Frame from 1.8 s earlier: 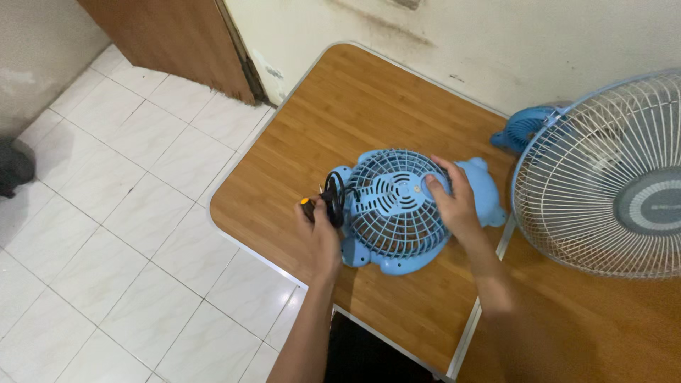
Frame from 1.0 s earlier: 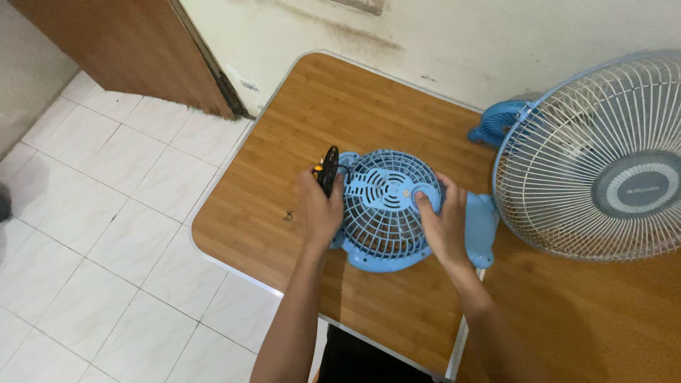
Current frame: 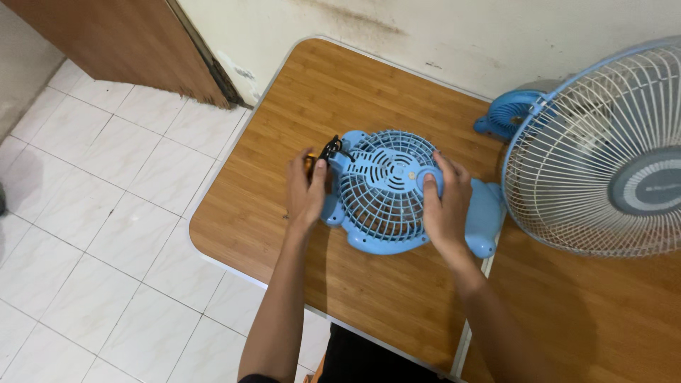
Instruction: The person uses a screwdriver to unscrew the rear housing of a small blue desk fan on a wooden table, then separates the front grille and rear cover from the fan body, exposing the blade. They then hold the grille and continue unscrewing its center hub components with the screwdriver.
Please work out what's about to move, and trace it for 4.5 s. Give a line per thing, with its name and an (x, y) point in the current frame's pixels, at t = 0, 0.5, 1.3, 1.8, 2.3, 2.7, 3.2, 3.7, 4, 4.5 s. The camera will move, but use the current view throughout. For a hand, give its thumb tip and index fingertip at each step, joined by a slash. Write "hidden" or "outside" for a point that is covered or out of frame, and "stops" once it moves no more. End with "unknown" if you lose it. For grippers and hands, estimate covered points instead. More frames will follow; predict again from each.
black and orange screwdriver: (311, 164) (344, 177) (434, 230) (433, 235) (431, 241) (429, 243) (427, 244) (428, 247) stops
left hand: (322, 161)/(309, 149) (354, 185)/(350, 164) (436, 241)/(443, 218) (433, 245)/(438, 226) (432, 250)/(439, 234) (430, 251)/(439, 235) (427, 252)/(437, 236) (425, 254)/(442, 239) (432, 253)/(447, 241) (430, 251)/(440, 241)
right hand: (429, 177)/(436, 155) (455, 209)/(458, 184) (435, 251)/(440, 231) (432, 256)/(438, 238) (440, 265)/(440, 242) (438, 265)/(439, 243) (437, 265)/(439, 243) (439, 264)/(440, 244) (435, 259)/(441, 239) (419, 256)/(432, 246)

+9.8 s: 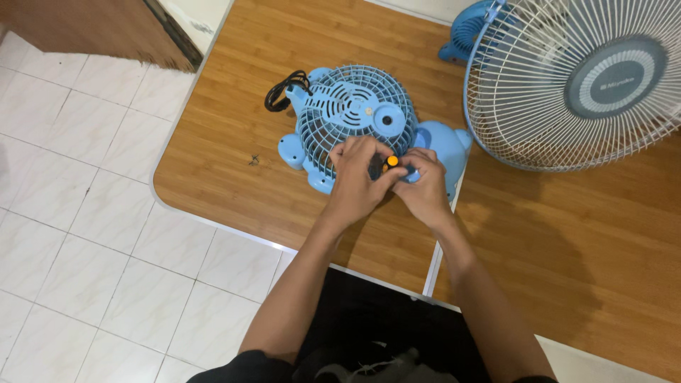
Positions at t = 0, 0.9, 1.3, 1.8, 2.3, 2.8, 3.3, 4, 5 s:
left hand: (404, 173)/(388, 159) (402, 172)/(385, 161) (396, 172)/(409, 151) (396, 168)/(387, 156) (401, 175)/(391, 157) (392, 177)/(394, 162) (396, 169)/(396, 147) (400, 172)/(386, 159) (392, 169)/(394, 155)

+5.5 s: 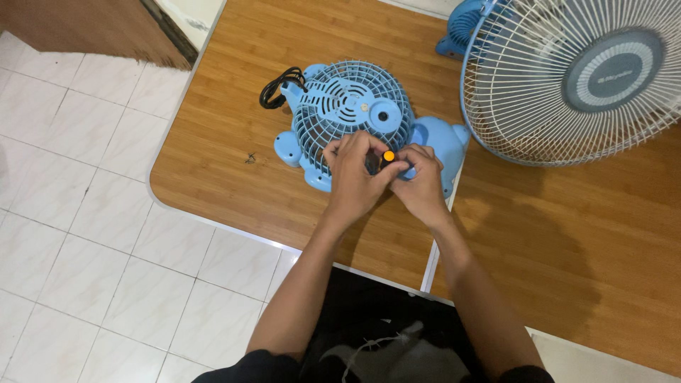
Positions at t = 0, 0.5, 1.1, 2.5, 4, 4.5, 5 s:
left hand: (406, 166)/(385, 153) (397, 169)/(395, 152) (395, 164)/(403, 143) (400, 170)/(378, 158) (398, 170)/(388, 148) (391, 178)/(392, 159) (407, 179)/(391, 152)

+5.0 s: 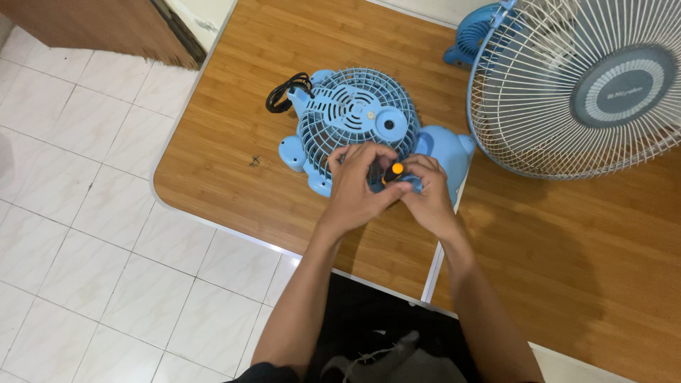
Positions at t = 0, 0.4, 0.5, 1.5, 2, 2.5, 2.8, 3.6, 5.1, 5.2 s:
black and orange screwdriver: (394, 172) (395, 171) (391, 171) (344, 146) (331, 154) (280, 167) (237, 180) (251, 176) (419, 162) (430, 166)
small metal screw: hidden hidden hidden (387, 168) (354, 144) (295, 152) (247, 170) hidden hidden hidden
left hand: (410, 190)/(395, 162) (394, 187)/(404, 162) (393, 187)/(399, 165) (343, 143)/(337, 131) (348, 155)/(346, 132) (296, 165)/(289, 153) (246, 176)/(241, 171) (255, 175)/(248, 166) (424, 175)/(427, 137) (433, 178)/(438, 145)
right hand: (393, 187)/(395, 173) (392, 183)/(398, 176) (398, 184)/(401, 178) (393, 172)/(392, 164) (361, 146)/(359, 120) (303, 153)/(298, 128) (267, 187)/(257, 166) (267, 186)/(262, 178) (448, 183)/(440, 167) (454, 189)/(450, 170)

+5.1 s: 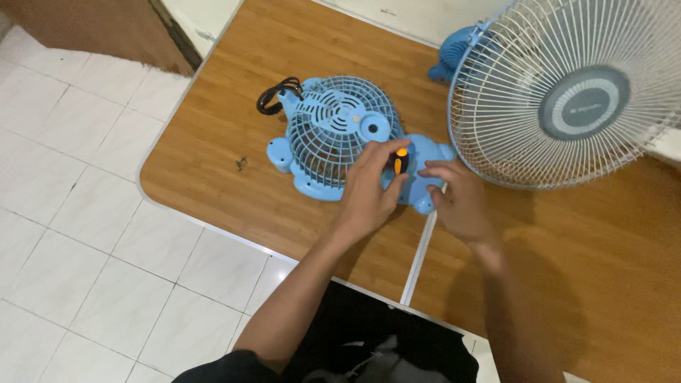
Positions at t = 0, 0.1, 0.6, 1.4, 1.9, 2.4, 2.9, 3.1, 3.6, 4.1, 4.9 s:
small light blue bear-shaped fan: (351, 139) (351, 139) (353, 141) (357, 138) (359, 134) (356, 136) (357, 140) (359, 140) (370, 141) (365, 142) (363, 139)
black and orange screwdriver: (400, 164) (411, 168) (425, 174) (406, 168) (315, 158) (321, 168) (319, 166) (313, 162) (309, 151) (326, 168) (325, 163)
left hand: (404, 177)/(408, 139) (413, 181)/(418, 148) (430, 187)/(431, 155) (410, 179)/(415, 147) (329, 163)/(322, 132) (357, 183)/(317, 146) (352, 185)/(314, 144) (346, 177)/(312, 138) (327, 150)/(311, 138) (356, 173)/(321, 144) (350, 172)/(312, 130)
right hand: (429, 188)/(421, 173) (434, 195)/(431, 176) (430, 211)/(448, 184) (412, 203)/(421, 155) (388, 184)/(385, 112) (388, 178)/(379, 113) (385, 182)/(380, 114) (382, 182)/(387, 114) (378, 174)/(394, 122) (399, 161)/(408, 112) (390, 167)/(410, 125)

